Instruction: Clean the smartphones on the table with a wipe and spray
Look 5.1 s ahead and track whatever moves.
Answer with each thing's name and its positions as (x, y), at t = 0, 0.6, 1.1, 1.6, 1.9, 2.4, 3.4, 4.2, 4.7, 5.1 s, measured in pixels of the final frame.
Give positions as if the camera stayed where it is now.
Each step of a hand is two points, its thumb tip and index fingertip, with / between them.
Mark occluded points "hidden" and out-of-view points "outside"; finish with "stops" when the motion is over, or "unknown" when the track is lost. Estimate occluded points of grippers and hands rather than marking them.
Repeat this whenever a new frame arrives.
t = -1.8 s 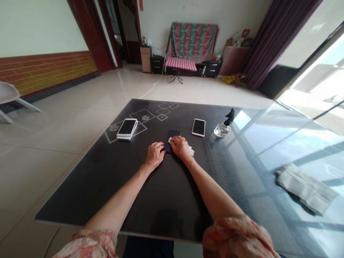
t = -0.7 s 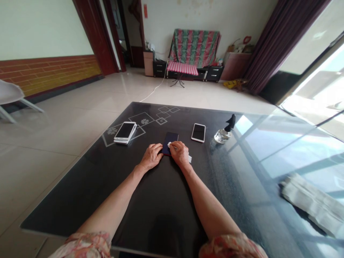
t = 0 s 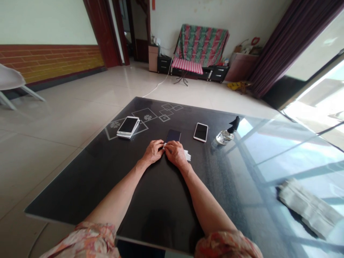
white wipe: (186, 154) (187, 156) (187, 157) (195, 160) (188, 158) (189, 158) (186, 155) (190, 157) (183, 153) (191, 158)
right hand: (166, 148)/(163, 149) (167, 149)/(165, 150) (168, 150)/(167, 151) (177, 151)/(177, 154) (167, 150)/(166, 152) (170, 148)/(168, 150) (169, 144)/(167, 145) (173, 144)/(172, 145) (165, 143)/(164, 144) (175, 144)/(173, 146)

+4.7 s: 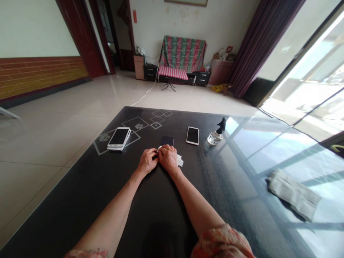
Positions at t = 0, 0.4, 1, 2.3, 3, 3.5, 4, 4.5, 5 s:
white wipe: (178, 159) (186, 162) (189, 160) (189, 154) (187, 152) (180, 147) (181, 145) (183, 146) (187, 151)
right hand: (160, 151)/(158, 152) (169, 151)/(168, 153) (171, 149)/(170, 151) (172, 144)/(170, 146) (170, 143)/(168, 144) (163, 139)/(161, 141) (164, 137)/(163, 139) (168, 135)/(167, 137) (172, 140)/(170, 141)

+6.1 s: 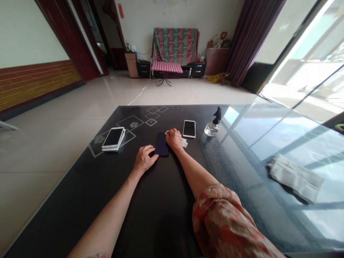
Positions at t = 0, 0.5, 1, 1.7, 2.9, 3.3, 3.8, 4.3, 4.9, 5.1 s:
white wipe: (184, 143) (186, 153) (187, 154) (186, 142) (191, 153) (189, 147) (190, 153) (189, 148) (188, 145) (189, 148)
right hand: (168, 133)/(166, 135) (168, 145)/(166, 146) (169, 145)/(167, 146) (169, 134)/(167, 135) (169, 151)/(166, 152) (169, 142)/(166, 143) (168, 153)/(166, 153) (168, 143)/(166, 145) (168, 139)/(166, 140) (169, 144)/(166, 145)

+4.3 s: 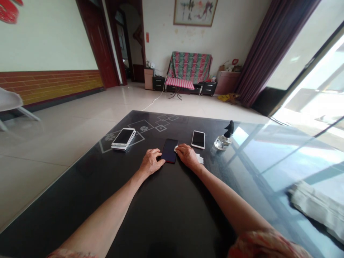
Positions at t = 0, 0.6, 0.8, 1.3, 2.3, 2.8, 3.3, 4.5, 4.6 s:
white wipe: (198, 158) (197, 155) (198, 158) (199, 157) (199, 158) (197, 156) (195, 148) (186, 146) (185, 145)
right hand: (177, 150)/(174, 151) (177, 145)/(175, 146) (177, 151)/(174, 151) (177, 151)/(174, 151) (177, 154)/(173, 154) (176, 151)/(173, 153) (176, 140)/(175, 143) (168, 137)/(168, 140) (167, 137)/(167, 140)

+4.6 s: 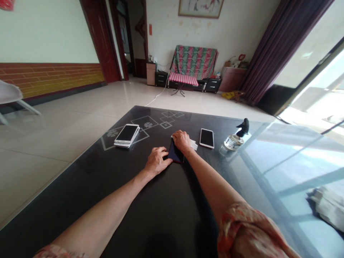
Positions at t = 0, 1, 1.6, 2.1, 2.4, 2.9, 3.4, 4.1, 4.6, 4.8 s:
white wipe: (192, 144) (195, 157) (194, 155) (195, 160) (194, 155) (195, 160) (195, 159) (195, 159) (198, 157) (199, 157)
left hand: (170, 159)/(171, 156) (168, 159)/(170, 157) (165, 157)/(169, 158) (163, 157)/(166, 158) (161, 154)/(165, 154) (158, 154)/(167, 152) (158, 154)/(168, 152) (159, 153)/(168, 152) stops
right hand: (174, 135)/(173, 138) (171, 152)/(169, 154) (169, 153)/(167, 155) (169, 157)/(166, 158) (170, 150)/(168, 152) (169, 158)/(167, 159) (170, 159)/(167, 160) (171, 159)/(168, 160) (175, 161)/(172, 162) (175, 160)/(172, 162)

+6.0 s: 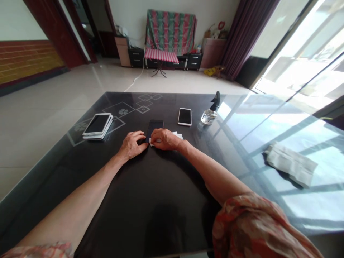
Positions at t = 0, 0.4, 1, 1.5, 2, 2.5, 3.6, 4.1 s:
white wipe: (176, 135) (182, 135) (178, 137) (182, 139) (185, 139) (174, 135) (184, 136) (175, 133)
right hand: (155, 142)/(152, 145) (161, 144)/(159, 147) (155, 145)/(152, 146) (160, 143)/(156, 144) (162, 139)/(159, 140) (149, 138)/(147, 140) (161, 134)/(158, 136) (151, 132)/(149, 134)

